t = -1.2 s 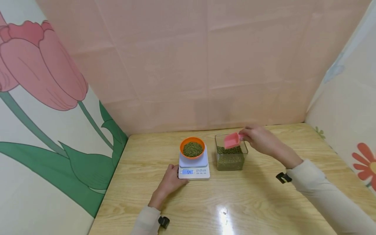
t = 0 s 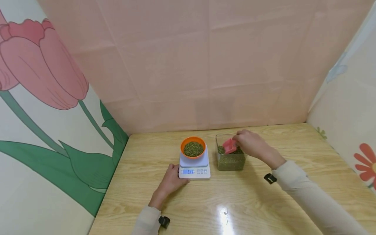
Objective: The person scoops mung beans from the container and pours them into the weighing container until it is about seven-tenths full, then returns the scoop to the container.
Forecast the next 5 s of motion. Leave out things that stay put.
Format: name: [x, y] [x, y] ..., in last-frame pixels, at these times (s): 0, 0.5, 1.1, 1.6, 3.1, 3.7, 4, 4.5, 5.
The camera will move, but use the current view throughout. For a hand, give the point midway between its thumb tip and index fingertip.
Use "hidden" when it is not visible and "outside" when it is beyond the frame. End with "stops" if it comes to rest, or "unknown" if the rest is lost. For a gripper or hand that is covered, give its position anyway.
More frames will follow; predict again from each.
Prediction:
pink plastic scoop: [230, 145] [228, 146] [226, 146] [226, 146] [229, 143] [231, 140] [232, 139] [231, 137] [227, 134]
right hand: [242, 143] [239, 144] [237, 144] [235, 144] [242, 140] [246, 137] [247, 136] [248, 134] [244, 133]

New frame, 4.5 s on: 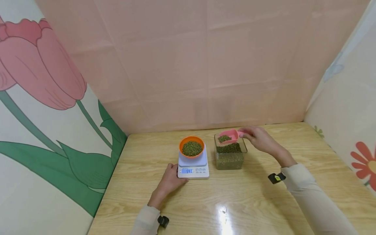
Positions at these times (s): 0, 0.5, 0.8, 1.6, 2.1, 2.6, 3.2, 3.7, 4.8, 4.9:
pink plastic scoop: [229, 136] [225, 134] [221, 133] [211, 134] [206, 136] [204, 137] [205, 137] [205, 137] [227, 133] [229, 134]
right hand: [246, 134] [242, 132] [237, 131] [227, 132] [220, 134] [217, 135] [216, 134] [217, 133] [242, 131] [244, 132]

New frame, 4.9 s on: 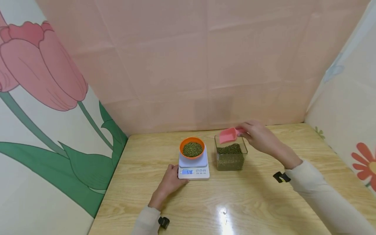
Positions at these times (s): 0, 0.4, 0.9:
pink plastic scoop: [229, 135] [233, 142] [231, 148]
right hand: [244, 132] [246, 139] [242, 146]

